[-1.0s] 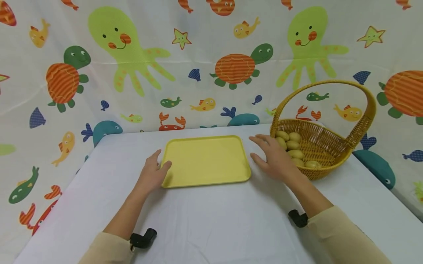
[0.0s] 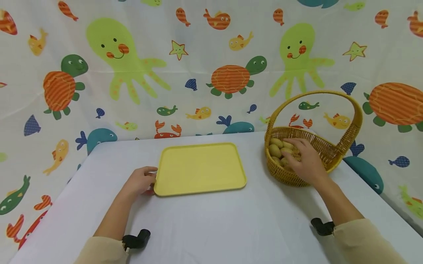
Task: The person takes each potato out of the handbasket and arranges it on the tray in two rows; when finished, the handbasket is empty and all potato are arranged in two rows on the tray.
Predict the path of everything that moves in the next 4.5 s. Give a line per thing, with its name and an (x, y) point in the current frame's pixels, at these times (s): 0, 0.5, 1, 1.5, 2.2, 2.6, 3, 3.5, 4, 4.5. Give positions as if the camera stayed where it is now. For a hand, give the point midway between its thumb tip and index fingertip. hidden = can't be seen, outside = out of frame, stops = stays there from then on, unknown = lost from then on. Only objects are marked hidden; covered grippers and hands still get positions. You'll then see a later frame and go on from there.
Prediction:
small yellow-brown potato: (305, 171) (305, 171) (305, 171) (305, 171) (304, 169) (304, 168) (303, 165) (297, 155) (287, 151) (274, 151)
right hand: (281, 147) (294, 150) (297, 163) (301, 171) (299, 168) (300, 166) (301, 162) (297, 153) (288, 149) (276, 148)

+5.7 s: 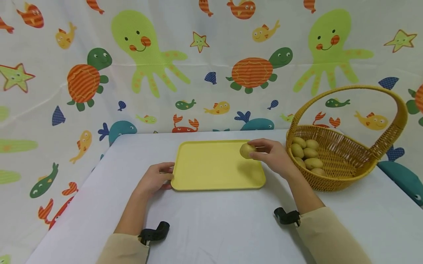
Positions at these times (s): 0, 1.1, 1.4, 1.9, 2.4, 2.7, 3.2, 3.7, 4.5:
small yellow-brown potato: (248, 151) (223, 148) (214, 147) (208, 144) (203, 144) (200, 144) (198, 147) (194, 148) (191, 150)
right hand: (245, 149) (220, 145) (211, 144) (204, 142) (199, 141) (195, 142) (193, 144) (188, 145) (187, 148)

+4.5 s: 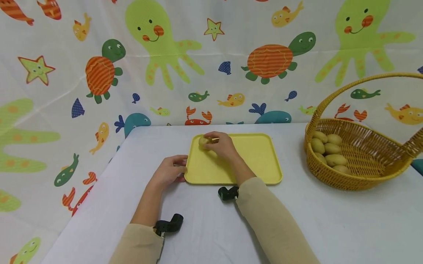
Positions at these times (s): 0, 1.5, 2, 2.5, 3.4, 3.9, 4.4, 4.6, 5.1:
right hand: (200, 141) (218, 132) (229, 131) (248, 132) (283, 131) (298, 139) (320, 137) (329, 142) (335, 156)

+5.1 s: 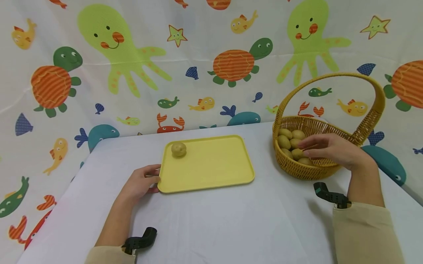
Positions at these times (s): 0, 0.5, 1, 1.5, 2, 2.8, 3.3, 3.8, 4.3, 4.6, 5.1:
oval yellow-brown potato: (304, 161) (304, 161) (304, 161) (303, 162) (303, 158) (301, 153) (302, 147) (299, 144) (295, 138) (292, 137) (280, 137)
right hand: (299, 150) (300, 159) (301, 162) (299, 162) (300, 157) (300, 150) (301, 145) (298, 141) (297, 136) (293, 135) (281, 136)

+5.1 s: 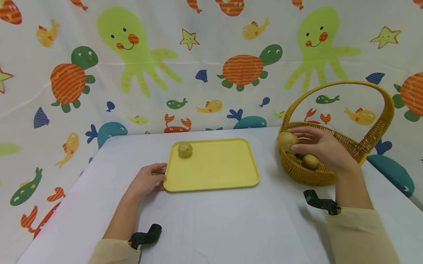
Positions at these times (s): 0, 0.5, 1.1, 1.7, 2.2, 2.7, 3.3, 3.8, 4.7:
oval yellow-brown potato: (288, 141) (275, 138) (255, 132) (241, 134) (231, 134) (220, 134) (211, 136) (206, 141) (203, 147)
right hand: (287, 140) (276, 137) (255, 132) (240, 133) (230, 133) (219, 134) (209, 135) (203, 140) (199, 145)

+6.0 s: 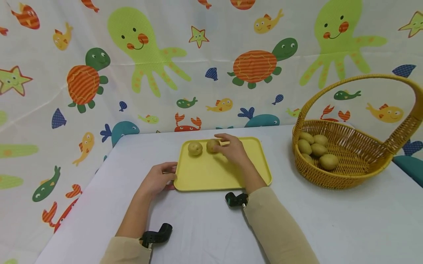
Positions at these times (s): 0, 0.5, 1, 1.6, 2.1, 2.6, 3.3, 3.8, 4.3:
right hand: (210, 141) (212, 131) (216, 122) (228, 120) (245, 119) (263, 122) (289, 129) (318, 125) (325, 138)

